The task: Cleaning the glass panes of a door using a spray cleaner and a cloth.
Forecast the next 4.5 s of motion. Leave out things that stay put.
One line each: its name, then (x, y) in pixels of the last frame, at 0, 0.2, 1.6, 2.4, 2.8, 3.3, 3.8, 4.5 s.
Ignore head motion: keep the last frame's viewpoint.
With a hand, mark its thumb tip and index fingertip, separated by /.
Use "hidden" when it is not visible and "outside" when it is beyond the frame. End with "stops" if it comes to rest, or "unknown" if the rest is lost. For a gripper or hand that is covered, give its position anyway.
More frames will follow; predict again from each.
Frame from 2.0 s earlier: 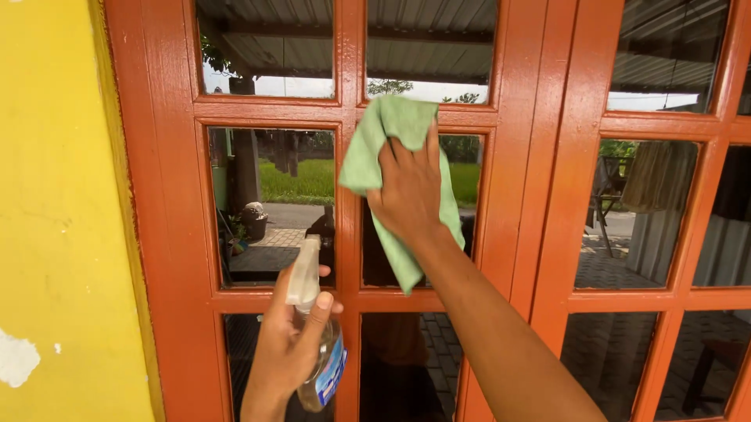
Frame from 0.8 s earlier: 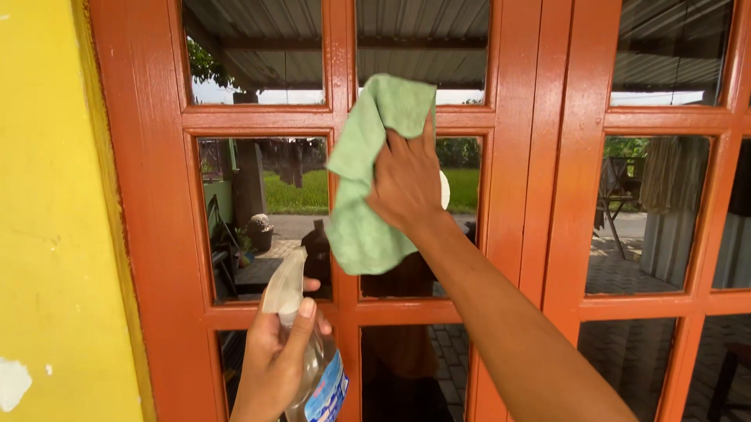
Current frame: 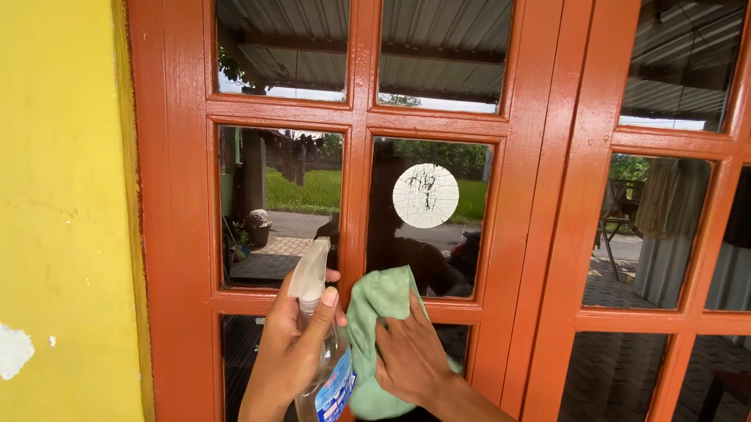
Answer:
green cleaning cloth: (385, 334) (381, 293) (454, 169) (450, 323) (488, 199) (387, 195) (393, 280) (406, 192)
clear spray bottle with blue label: (322, 346) (321, 350) (332, 336) (334, 344) (332, 345) (328, 340) (320, 347) (302, 349)
left hand: (334, 293)/(335, 274) (333, 294)/(334, 265) (346, 287)/(340, 250) (351, 291)/(349, 258) (347, 293)/(352, 271) (326, 286)/(339, 271) (323, 293)/(335, 276) (310, 308)/(315, 267)
right hand: (378, 349)/(376, 312) (383, 310)/(385, 282) (438, 162)/(452, 142) (437, 328)/(446, 293) (464, 200)/(481, 187) (367, 199)/(386, 183) (364, 303)/(378, 281) (396, 201)/(400, 179)

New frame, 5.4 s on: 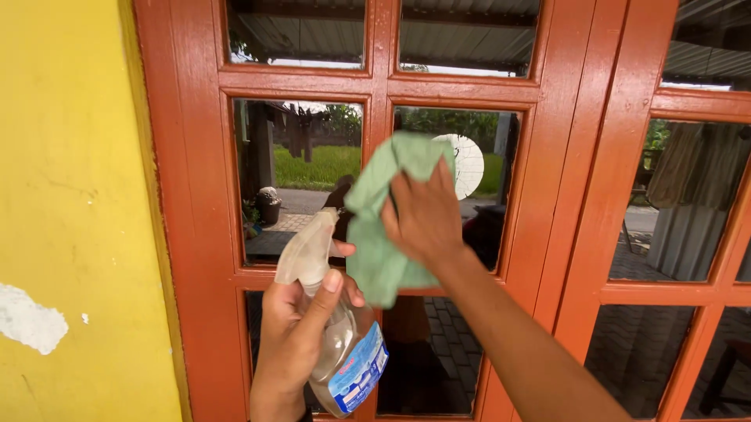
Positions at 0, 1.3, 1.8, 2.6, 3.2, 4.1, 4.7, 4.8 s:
green cleaning cloth: (397, 211) (495, 180) (430, 250) (401, 148) (392, 235) (427, 185) (415, 227) (414, 240)
clear spray bottle with blue label: (334, 319) (360, 324) (337, 322) (329, 317) (338, 318) (331, 325) (317, 324) (320, 327)
left hand: (338, 274)/(339, 237) (377, 274)/(370, 232) (353, 273)/(348, 241) (346, 273)/(345, 246) (353, 272)/(346, 235) (343, 275)/(336, 235) (325, 278)/(321, 248) (331, 281)/(325, 244)
right hand: (388, 201)/(399, 182) (483, 164)/(495, 154) (415, 262)/(421, 251) (385, 147)/(403, 111) (377, 237)/(389, 215) (407, 193)/(417, 163) (387, 229)/(396, 210) (384, 247)/(393, 229)

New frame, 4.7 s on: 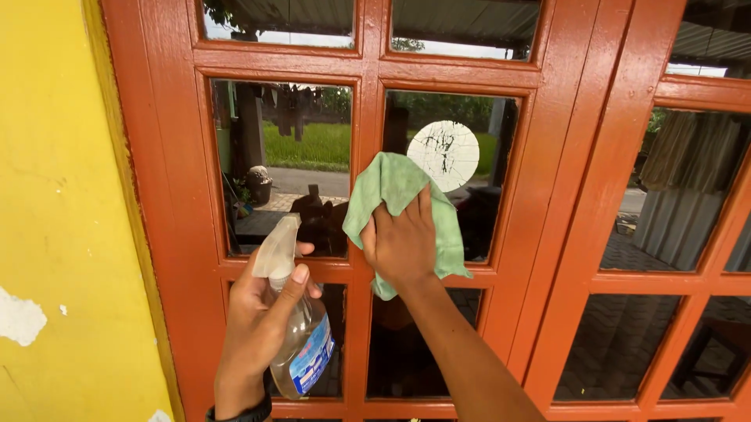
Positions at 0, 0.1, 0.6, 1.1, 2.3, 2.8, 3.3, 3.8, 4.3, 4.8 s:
green cleaning cloth: (399, 217) (398, 230) (407, 207) (391, 170) (478, 154) (467, 243) (500, 188) (367, 185) (449, 140) (422, 208)
clear spray bottle with blue label: (296, 314) (298, 317) (298, 314) (304, 310) (327, 309) (324, 316) (318, 313) (319, 314) (330, 321) (309, 284)
left hand: (304, 270)/(301, 239) (309, 273)/(304, 236) (304, 270)/(298, 233) (314, 269)/(306, 234) (344, 269)/(343, 238) (337, 272)/(331, 233) (336, 272)/(336, 236) (342, 271)/(340, 233) (333, 266)/(335, 222) (351, 234)/(339, 203)
right hand: (370, 219)/(380, 199) (367, 237)/(377, 219) (392, 204)/(409, 174) (367, 163)/(381, 150) (448, 149)/(468, 121) (439, 250)/(461, 218) (464, 167)/(484, 144) (376, 165)/(391, 149) (421, 150)/(450, 119) (403, 222)/(414, 188)

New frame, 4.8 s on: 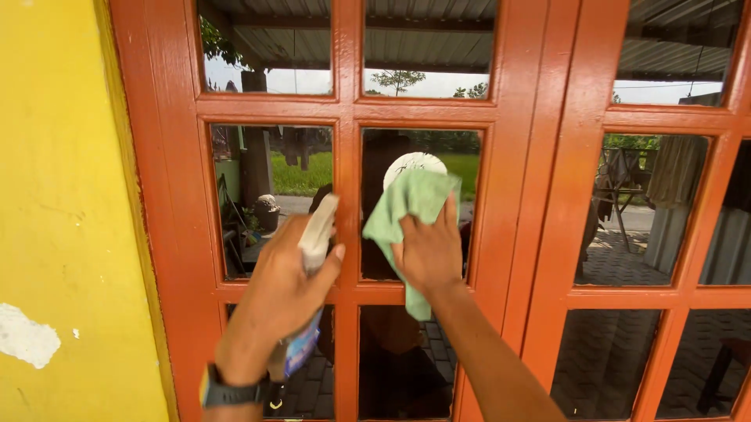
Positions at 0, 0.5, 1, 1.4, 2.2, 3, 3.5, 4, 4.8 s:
green cleaning cloth: (411, 225) (413, 313) (430, 171) (407, 250) (369, 184) (372, 227) (453, 194) (447, 271) (447, 199)
clear spray bottle with blue label: (305, 293) (335, 205) (331, 226) (350, 267) (323, 319) (327, 331) (330, 332) (331, 332) (319, 332)
left hand: (341, 248)/(331, 221) (390, 230)/(403, 211) (389, 224)/(385, 195) (383, 227)/(373, 187) (339, 283)/(330, 242) (341, 285)/(332, 250) (348, 285)/(340, 249) (354, 291)/(348, 253) (345, 291)/(341, 257)
right hand: (394, 238)/(404, 207) (404, 353)/(401, 325) (409, 190)/(427, 150) (399, 272)/(411, 262) (357, 184)/(368, 161) (367, 223)/(372, 204) (441, 190)/(450, 165) (443, 279)/(448, 256) (432, 195)/(438, 188)

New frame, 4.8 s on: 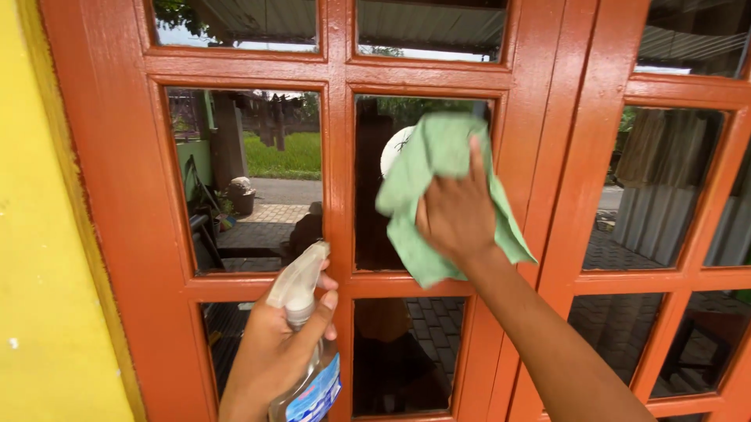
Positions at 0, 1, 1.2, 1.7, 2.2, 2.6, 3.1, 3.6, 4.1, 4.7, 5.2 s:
green cleaning cloth: (444, 193) (363, 167) (368, 221) (376, 290) (420, 186) (451, 225) (488, 207) (449, 203) (425, 264) (387, 144) (373, 269)
clear spray bottle with blue label: (305, 346) (301, 318) (303, 318) (315, 313) (323, 318) (325, 319) (328, 318) (319, 314) (320, 323) (317, 319) (318, 327)
left hand: (334, 299)/(328, 259) (319, 286)/(297, 246) (324, 292)/(291, 248) (329, 274)/(300, 235) (337, 279)/(314, 249) (340, 282)/(315, 245) (344, 281)/(316, 237) (338, 280)/(311, 239) (337, 283)/(313, 240) (336, 284)/(307, 237) (339, 293)/(309, 240)
right hand: (427, 189)/(433, 181) (350, 156)/(352, 125) (352, 215)/(364, 207) (350, 288)/(364, 267) (411, 170)/(429, 161) (446, 217)/(463, 194) (480, 200)/(543, 147) (427, 220)/(444, 195) (418, 296)/(414, 251) (367, 152)/(369, 108) (337, 300)/(342, 265)

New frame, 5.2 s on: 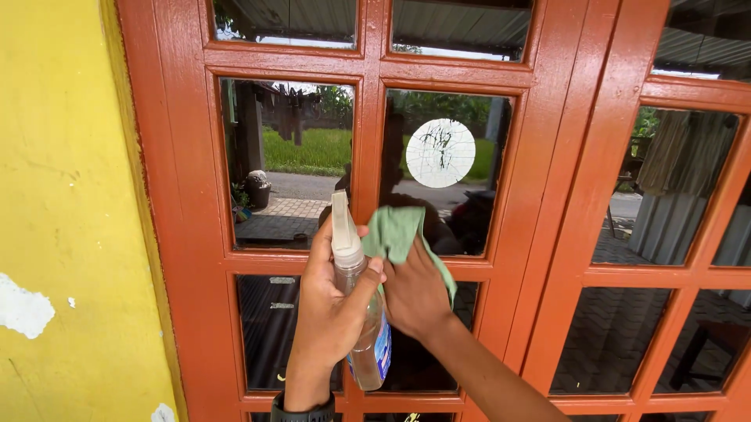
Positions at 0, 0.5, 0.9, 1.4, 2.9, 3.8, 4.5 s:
green cleaning cloth: (406, 249) (425, 132) (435, 179) (420, 276) (502, 218) (458, 274) (407, 163)
clear spray bottle with blue label: (359, 295) (350, 291) (343, 295) (354, 298) (340, 299) (352, 302) (347, 294)
left hand: (379, 264)/(351, 214) (371, 259)/(344, 214) (365, 266)/(340, 216) (375, 268)/(349, 212) (361, 270)/(341, 226) (374, 270)/(346, 218) (375, 271)/(350, 220)
right hand: (371, 276)/(376, 243) (399, 132)/(415, 84) (400, 171)/(409, 135) (396, 307)/(398, 268) (488, 212)/(497, 205) (454, 279)/(447, 254) (381, 172)/(397, 127)

